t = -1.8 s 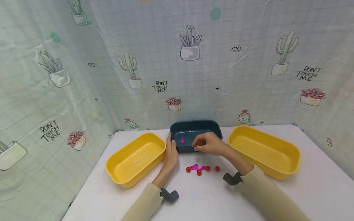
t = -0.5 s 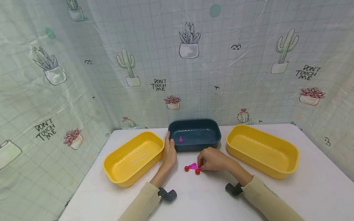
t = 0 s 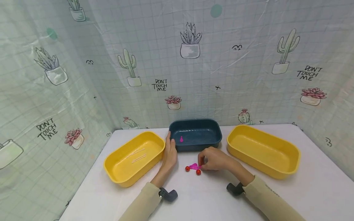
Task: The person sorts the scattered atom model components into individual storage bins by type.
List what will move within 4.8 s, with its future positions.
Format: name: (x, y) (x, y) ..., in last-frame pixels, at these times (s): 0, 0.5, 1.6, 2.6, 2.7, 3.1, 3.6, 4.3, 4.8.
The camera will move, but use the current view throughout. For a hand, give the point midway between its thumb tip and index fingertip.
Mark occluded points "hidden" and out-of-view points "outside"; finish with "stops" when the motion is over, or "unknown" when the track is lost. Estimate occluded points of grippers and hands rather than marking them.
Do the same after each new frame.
pink teardrop-shaped model piece: hidden (199, 164) (197, 158) (197, 150) (197, 147) (194, 138) (189, 128) (186, 132) (187, 136)
right hand: (199, 168) (197, 165) (195, 159) (194, 150) (194, 147) (192, 136) (187, 126) (185, 130) (186, 135)

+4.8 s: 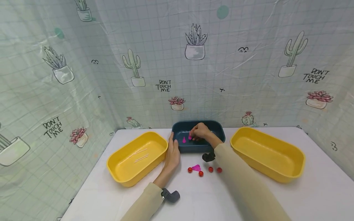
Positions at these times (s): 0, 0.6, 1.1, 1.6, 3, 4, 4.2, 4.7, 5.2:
right hand: (189, 135) (189, 138) (188, 138) (188, 139) (189, 134) (196, 162) (195, 164) (195, 167) (195, 168)

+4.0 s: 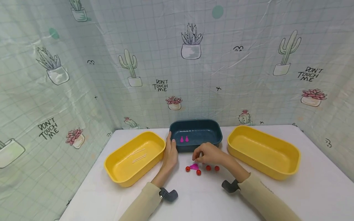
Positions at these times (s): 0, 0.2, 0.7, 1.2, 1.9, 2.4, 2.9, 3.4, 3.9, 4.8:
pink teardrop-shaped model piece: (195, 165) (195, 165) (194, 165) (193, 166) (193, 161) (193, 160) (192, 158) (191, 156) (194, 147) (195, 131)
right hand: (193, 161) (192, 163) (193, 166) (193, 166) (193, 162) (193, 162) (190, 159) (190, 156) (193, 147) (193, 130)

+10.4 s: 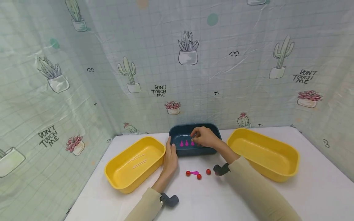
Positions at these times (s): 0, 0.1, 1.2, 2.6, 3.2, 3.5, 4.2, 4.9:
pink teardrop-shaped model piece: (195, 173) (195, 173) (196, 173) (195, 171) (195, 171) (194, 171) (195, 171) (194, 164)
right hand: (191, 139) (191, 143) (191, 170) (193, 171) (193, 171) (193, 172) (193, 173) (192, 165)

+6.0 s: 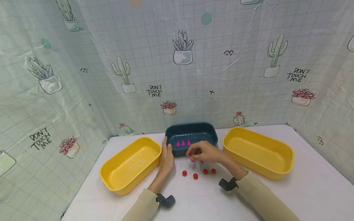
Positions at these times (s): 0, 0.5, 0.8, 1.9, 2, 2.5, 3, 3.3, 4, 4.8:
pink teardrop-shaped model piece: (191, 159) (192, 152) (193, 150) (194, 136) (193, 136) (193, 137) (195, 139) (195, 141) stops
right hand: (188, 158) (188, 152) (189, 148) (191, 134) (191, 134) (191, 135) (192, 137) (193, 139) stops

